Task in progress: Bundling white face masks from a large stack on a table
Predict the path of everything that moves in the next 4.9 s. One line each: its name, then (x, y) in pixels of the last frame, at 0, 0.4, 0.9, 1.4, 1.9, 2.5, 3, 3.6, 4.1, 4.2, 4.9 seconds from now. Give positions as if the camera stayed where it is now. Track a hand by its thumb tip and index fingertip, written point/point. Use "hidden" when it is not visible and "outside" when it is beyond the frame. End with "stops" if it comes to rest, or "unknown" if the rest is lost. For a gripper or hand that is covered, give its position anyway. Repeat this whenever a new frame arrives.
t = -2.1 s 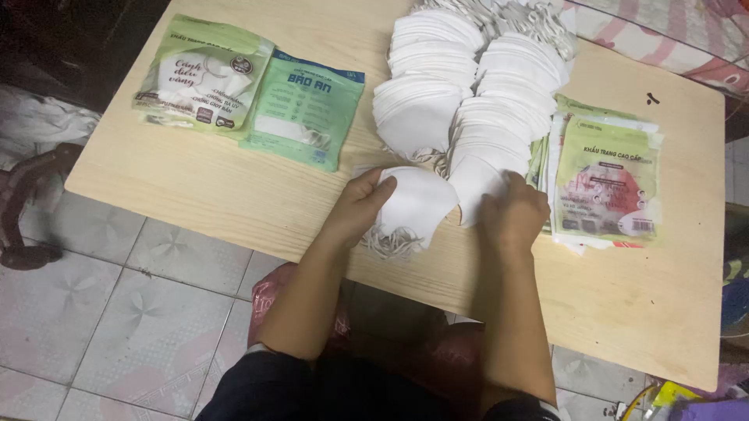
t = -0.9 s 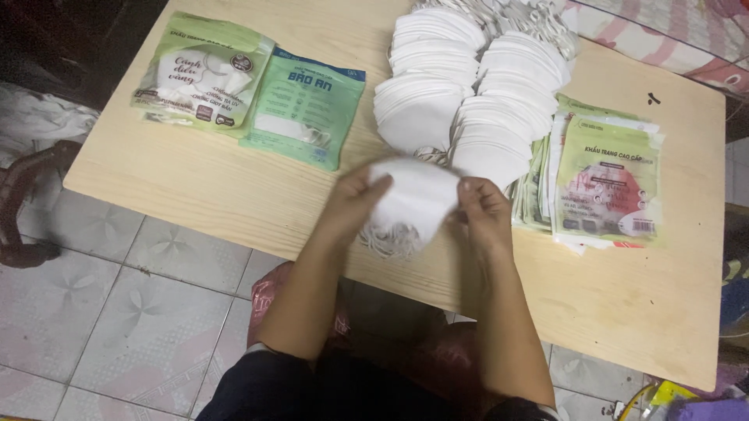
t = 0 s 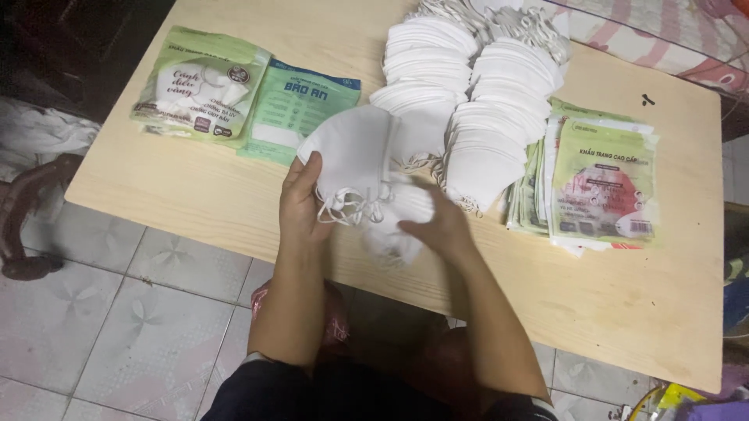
bundle of white face masks: (349, 154) (389, 188) (417, 212) (404, 208) (417, 218) (403, 193) (400, 193) (400, 192) (401, 192) (401, 194) (409, 221)
small stack of white face masks: (397, 219) (462, 184) hidden hidden hidden hidden hidden hidden hidden hidden hidden
white face mask: hidden hidden (466, 193) (466, 215) (427, 222) hidden hidden hidden hidden hidden hidden
white face mask: hidden hidden hidden hidden hidden (463, 197) (474, 200) (465, 208) (458, 207) (458, 208) (434, 241)
left hand: (317, 152)/(322, 138) (359, 170)/(362, 160) (401, 188)/(406, 179) (393, 183)/(404, 176) (408, 194)/(415, 183) (376, 176)/(381, 162) (379, 177)/(383, 163) (378, 177)/(384, 163) (379, 176)/(384, 161) (379, 176)/(383, 162) (406, 199)/(417, 189)
right hand: (390, 226)/(411, 181) (469, 200)/(514, 158) (484, 188)/(491, 182) (486, 195)/(495, 191) (443, 207)/(447, 203) (456, 202)/(483, 175) (492, 194)/(503, 188) (476, 205)/(488, 188) (470, 205)/(482, 183) (470, 204)/(482, 185) (442, 225)/(448, 215)

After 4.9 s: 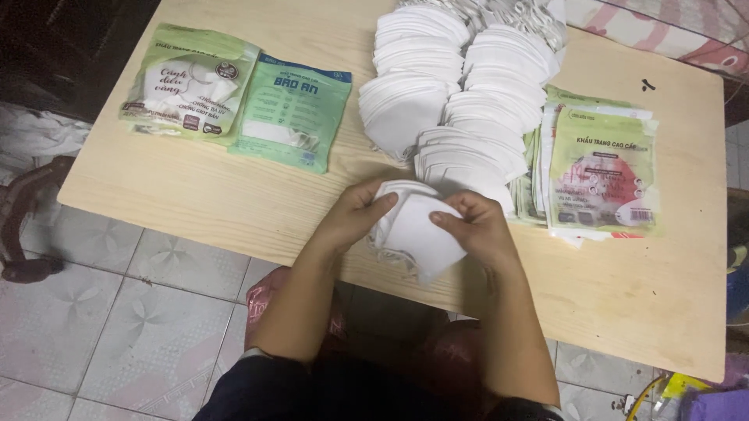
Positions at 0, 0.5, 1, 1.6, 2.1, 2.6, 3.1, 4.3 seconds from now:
bundle of white face masks: (400, 216) (412, 225) (412, 216) (391, 204) (408, 215) (391, 200) (399, 207) (409, 224)
white face mask: hidden hidden (466, 190) (450, 207) hidden hidden hidden hidden
white face mask: hidden hidden hidden hidden hidden (455, 192) (475, 184) (417, 226)
left hand: (396, 194)/(408, 184) (404, 203)/(412, 193) (389, 200)/(404, 199) (392, 187)/(398, 183) (391, 189)/(396, 191) (373, 176)/(376, 177) (381, 182)/(387, 184) (385, 178)/(402, 200)
right hand: (435, 219)/(441, 210) (419, 211)/(425, 203) (469, 201)/(494, 174) (476, 193)/(485, 186) (452, 189)/(456, 183) (463, 203)/(484, 172) (485, 192)/(506, 176) (432, 209)/(433, 195)

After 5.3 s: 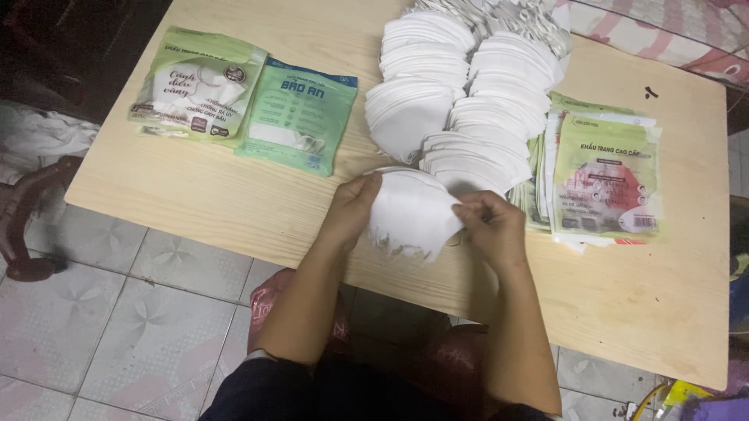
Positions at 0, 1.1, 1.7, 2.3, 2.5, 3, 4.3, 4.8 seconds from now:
bundle of white face masks: (412, 213) (407, 209) (417, 211) (443, 210) (443, 212) (443, 213) (433, 207) (425, 228)
white face mask: hidden (466, 194) (494, 208) hidden hidden hidden hidden hidden
left hand: (374, 172)/(391, 181) (380, 182)/(392, 163) (399, 192)/(412, 184) (427, 181)/(434, 181) (428, 183)/(435, 183) (426, 182)/(433, 183) (394, 174)/(420, 175) (416, 192)/(430, 200)
right hand: (458, 209)/(460, 199) (472, 202)/(496, 180) (497, 199)/(511, 193) (495, 184)/(503, 182) (482, 194)/(506, 168) (558, 186)/(570, 189) (473, 191)/(481, 179) (437, 209)/(445, 191)

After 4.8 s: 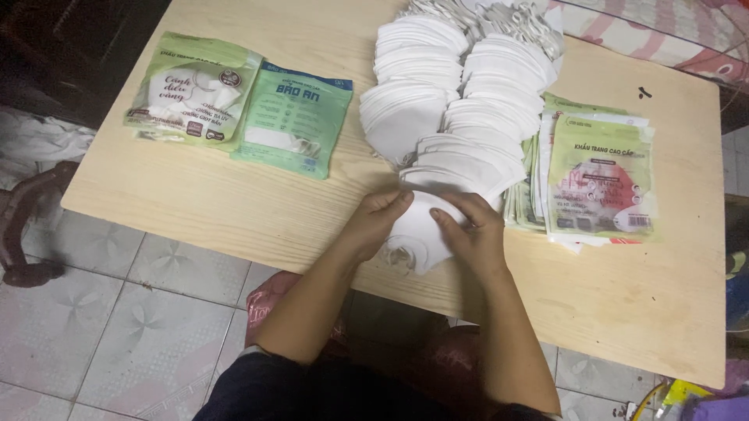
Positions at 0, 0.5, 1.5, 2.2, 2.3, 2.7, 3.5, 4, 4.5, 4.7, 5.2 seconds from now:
bundle of white face masks: (419, 229) (420, 226) (419, 233) (392, 192) (383, 185) (375, 182) (384, 188) (396, 212) (405, 209) (399, 202) (383, 188)
small stack of white face masks: hidden hidden hidden (439, 216) (435, 214) (452, 201) hidden hidden hidden hidden hidden
white face mask: hidden hidden hidden hidden hidden hidden (458, 196) (418, 223) hidden hidden hidden
left hand: (410, 193)/(424, 202) (406, 189)/(420, 193) (412, 199)/(428, 209) (359, 168)/(367, 151) (351, 164)/(358, 148) (342, 159)/(348, 143) (362, 171)/(372, 158) (383, 183)/(397, 173) (386, 188)/(397, 176) (372, 178)/(384, 166) (355, 165)/(364, 151)
right hand: (431, 210)/(439, 192) (453, 206)/(457, 203) (436, 209)/(440, 204) (445, 203)/(461, 179) (444, 206)/(463, 176) (471, 203)/(490, 180) (483, 182)/(491, 183) (444, 205)/(450, 202) (446, 196)/(451, 192) (467, 201)/(483, 179) (476, 203)/(489, 200)

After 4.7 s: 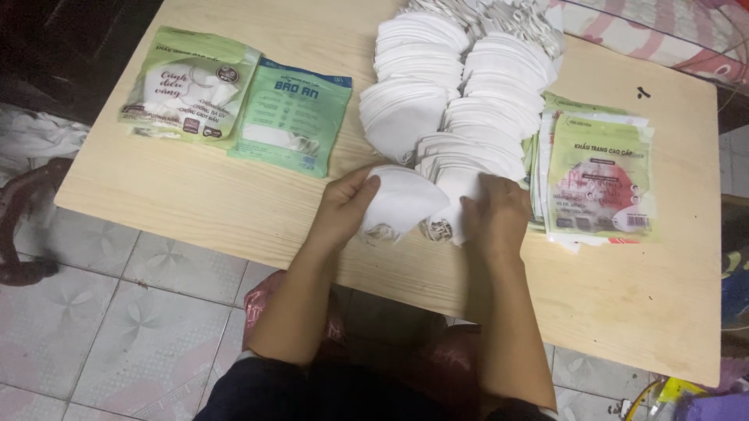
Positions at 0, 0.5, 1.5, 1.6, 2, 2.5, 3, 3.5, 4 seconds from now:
bundle of white face masks: (400, 200) (384, 186) (405, 209) (401, 205) (397, 201) (387, 200) (402, 219) (395, 206) (394, 205)
white face mask: hidden hidden hidden (456, 192) (457, 196) (430, 225) (405, 224) hidden hidden
left hand: (373, 176)/(385, 164) (356, 163)/(365, 148) (383, 183)/(395, 172) (378, 178)/(390, 167) (370, 174)/(382, 163) (376, 176)/(389, 164) (390, 191)/(399, 179) (380, 180)/(389, 166) (378, 179)/(385, 166)
right hand: (468, 199)/(483, 177) (477, 202)/(490, 198) (448, 193)/(459, 183) (466, 197)/(482, 181) (473, 194)/(483, 187) (449, 202)/(458, 197) (423, 200)/(431, 196) (464, 199)/(481, 177) (469, 190)/(478, 185)

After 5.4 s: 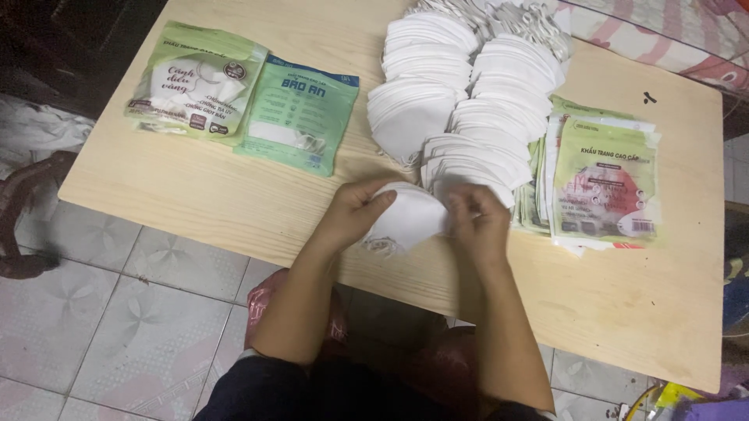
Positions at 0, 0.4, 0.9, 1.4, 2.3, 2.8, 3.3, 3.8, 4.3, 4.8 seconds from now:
bundle of white face masks: (407, 216) (403, 211) (393, 208) (402, 223) (414, 238) (415, 233) (416, 237) (417, 245) (413, 236) (412, 240)
white face mask: hidden (457, 198) (488, 201) (418, 228) hidden hidden hidden hidden hidden hidden
white face mask: hidden hidden hidden hidden (463, 202) (506, 205) (425, 239) hidden hidden hidden
white face mask: hidden hidden hidden hidden hidden hidden hidden (460, 192) (468, 197) (422, 240)
left hand: (396, 190)/(405, 177) (388, 186)/(398, 173) (377, 181)/(383, 169) (395, 198)/(399, 175) (400, 219)/(405, 203) (400, 217)/(406, 197) (397, 210)/(410, 197) (407, 226)/(419, 208) (398, 216)/(407, 197) (396, 207)/(404, 196)
right hand: (452, 196)/(454, 193) (472, 201)/(484, 182) (515, 196)/(527, 192) (430, 213)/(440, 212) (477, 211)/(495, 187) (552, 204)/(562, 206) (446, 225)/(452, 220) (475, 204)/(493, 184) (500, 196)/(500, 196) (443, 224)/(445, 218)

